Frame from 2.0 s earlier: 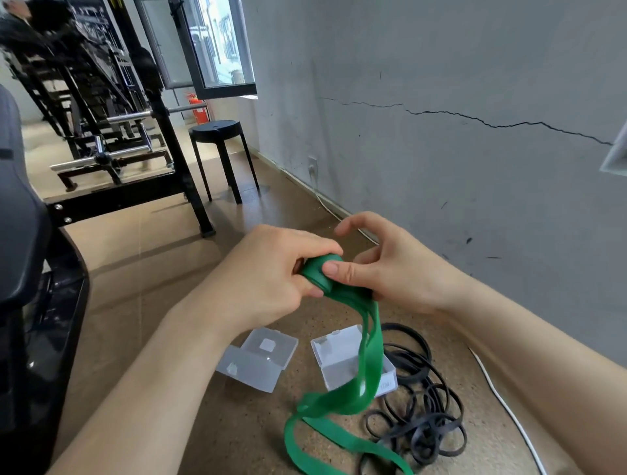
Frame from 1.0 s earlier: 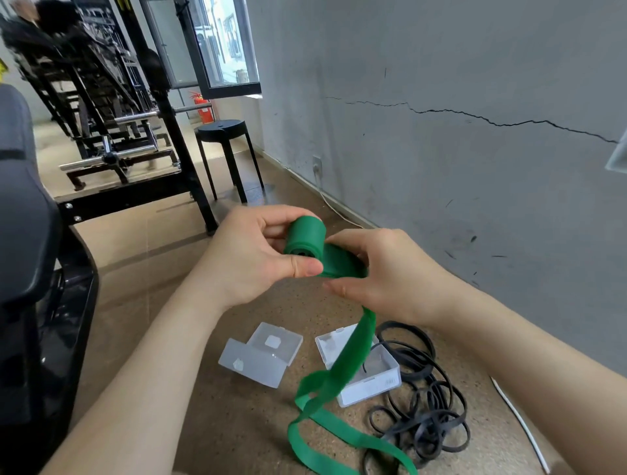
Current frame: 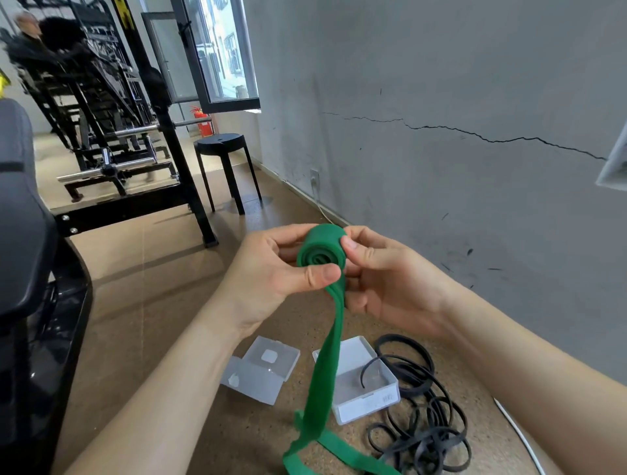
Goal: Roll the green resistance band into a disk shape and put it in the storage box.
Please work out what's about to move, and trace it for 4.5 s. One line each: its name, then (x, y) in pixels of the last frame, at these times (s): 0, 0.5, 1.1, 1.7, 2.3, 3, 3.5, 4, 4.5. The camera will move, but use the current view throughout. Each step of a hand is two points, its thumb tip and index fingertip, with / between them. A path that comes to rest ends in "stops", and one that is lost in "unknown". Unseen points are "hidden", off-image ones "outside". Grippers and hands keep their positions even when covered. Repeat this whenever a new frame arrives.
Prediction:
green resistance band: (321, 249) (313, 259) (328, 285) (326, 246) (308, 257) (324, 261) (316, 235) (314, 247) (315, 261)
left hand: (341, 274)/(345, 235) (333, 291)/(334, 249) (336, 311)/(351, 270) (333, 259)/(335, 223) (319, 286)/(320, 232) (325, 285)/(331, 233) (325, 257)/(312, 216) (310, 268)/(312, 220) (318, 281)/(320, 230)
right hand: (336, 244)/(338, 243) (318, 307)/(324, 286) (324, 275)/(333, 253) (330, 258)/(305, 253) (319, 303)/(314, 292) (334, 262)/(337, 237) (297, 300)/(305, 267) (326, 296)/(332, 287) (310, 277)/(319, 248)

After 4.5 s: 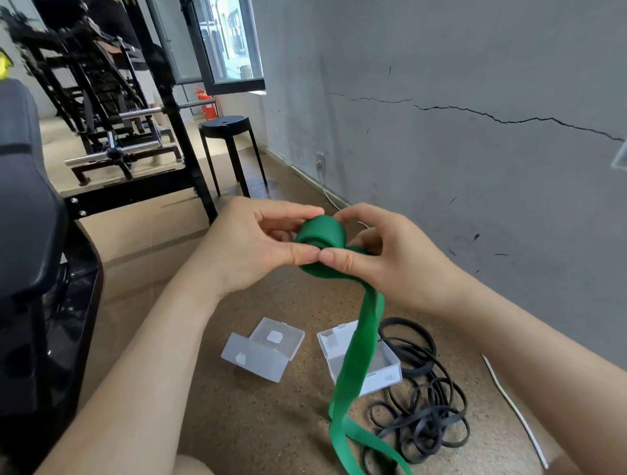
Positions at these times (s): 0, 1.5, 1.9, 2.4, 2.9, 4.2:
green resistance band: (321, 238) (323, 253) (346, 228) (333, 224) (323, 240) (335, 207)
left hand: (324, 258)/(326, 207) (314, 260)/(316, 221) (351, 250)/(343, 204) (327, 240)/(324, 206) (325, 267)/(321, 217) (330, 223)/(330, 202)
right hand: (317, 253)/(325, 226) (336, 291)/(328, 233) (346, 238)/(345, 234) (323, 299)/(330, 277) (339, 271)/(328, 227) (323, 276)/(330, 237)

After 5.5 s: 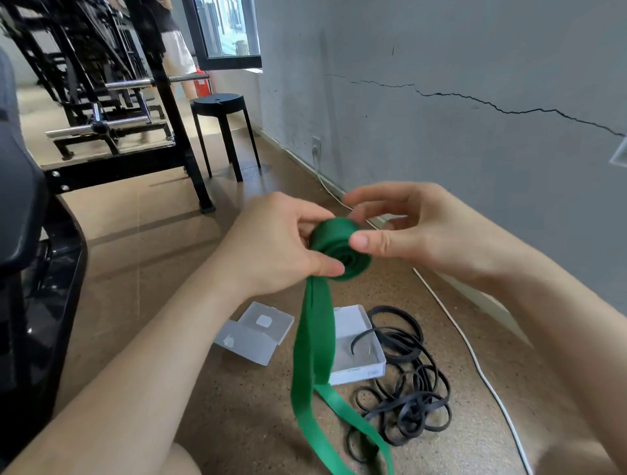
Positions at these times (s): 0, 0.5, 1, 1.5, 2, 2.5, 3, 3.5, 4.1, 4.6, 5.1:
green resistance band: (340, 247) (346, 256) (347, 245) (346, 252) (354, 241) (318, 200) (296, 178) (288, 187) (312, 240) (329, 222) (313, 213)
left hand: (343, 273)/(351, 234) (357, 294)/(359, 236) (356, 265)/(348, 226) (344, 272)/(342, 236) (355, 260)/(356, 214) (316, 214)/(313, 186) (288, 188)/(290, 173) (292, 195)/(288, 178) (302, 260)/(319, 205) (330, 246)/(332, 205) (321, 247)/(323, 208)
right hand: (350, 245)/(341, 209) (340, 266)/(341, 240) (348, 244)/(353, 229) (346, 249)/(344, 236) (360, 237)/(359, 227) (330, 278)/(314, 274) (293, 293)/(292, 271) (329, 289)/(316, 257) (299, 272)/(322, 251) (332, 240)/(327, 227) (306, 283)/(308, 243)

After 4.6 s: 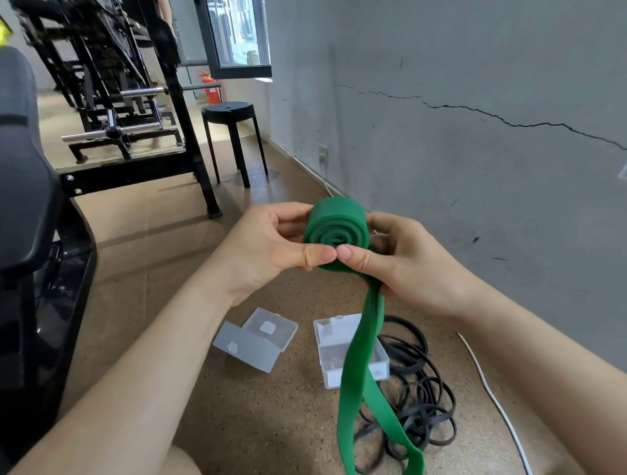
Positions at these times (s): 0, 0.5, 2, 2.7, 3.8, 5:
green resistance band: (336, 233) (320, 224) (332, 213) (324, 231) (309, 235) (331, 231)
left hand: (337, 257)/(340, 217) (328, 258)/(331, 219) (328, 229)/(323, 202) (322, 250)/(322, 198) (304, 263)/(313, 209) (333, 259)/(332, 210)
right hand: (339, 251)/(334, 238) (312, 293)/(315, 253) (322, 277)/(317, 257) (334, 243)/(342, 237) (330, 242)/(324, 226) (340, 283)/(332, 218)

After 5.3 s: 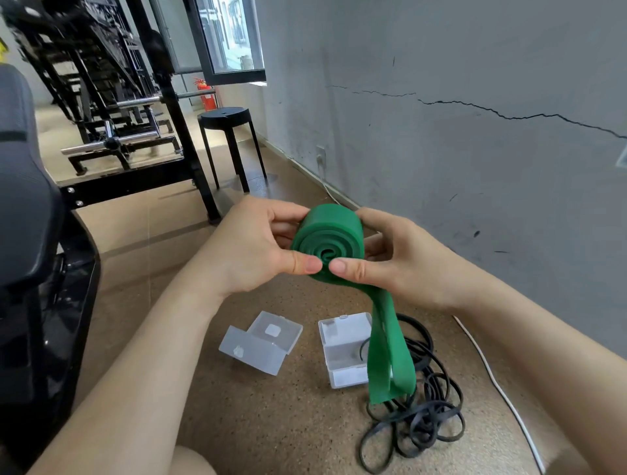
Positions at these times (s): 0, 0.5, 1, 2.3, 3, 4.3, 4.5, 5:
green resistance band: (328, 243) (346, 204) (325, 209) (318, 204) (332, 234) (332, 229) (343, 200) (330, 211)
left hand: (324, 270)/(333, 219) (350, 230)/(339, 204) (323, 241)/(322, 202) (312, 227)/(313, 191) (328, 248)/(331, 209) (340, 239)/(331, 209) (346, 220)/(334, 199) (323, 225)/(315, 208)
right hand: (326, 265)/(327, 237) (331, 241)/(333, 198) (350, 262)/(343, 197) (350, 264)/(345, 229) (337, 255)/(342, 209) (343, 253)/(337, 240) (350, 228)/(344, 224) (360, 273)/(346, 259)

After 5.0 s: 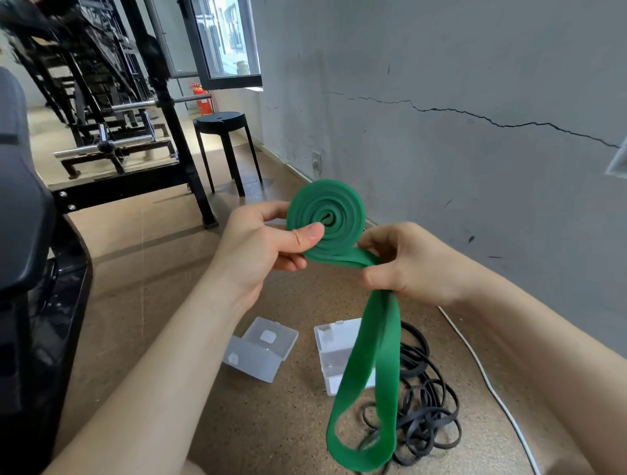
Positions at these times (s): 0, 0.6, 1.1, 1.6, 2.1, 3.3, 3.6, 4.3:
green resistance band: (327, 218) (338, 221) (325, 205) (336, 241) (348, 212) (348, 213) (348, 240) (347, 253)
left hand: (320, 232)/(312, 215) (338, 243)/(326, 208) (323, 219)/(315, 209) (331, 256)/(330, 226) (346, 228)/(338, 212) (345, 232)/(332, 211) (340, 260)/(338, 232) (337, 262)/(337, 224)
right hand: (358, 280)/(343, 266) (345, 237)/(340, 226) (336, 279)/(329, 247) (346, 280)/(338, 223) (354, 233)/(343, 219) (343, 241)/(345, 217) (363, 256)/(355, 225) (355, 250)/(357, 236)

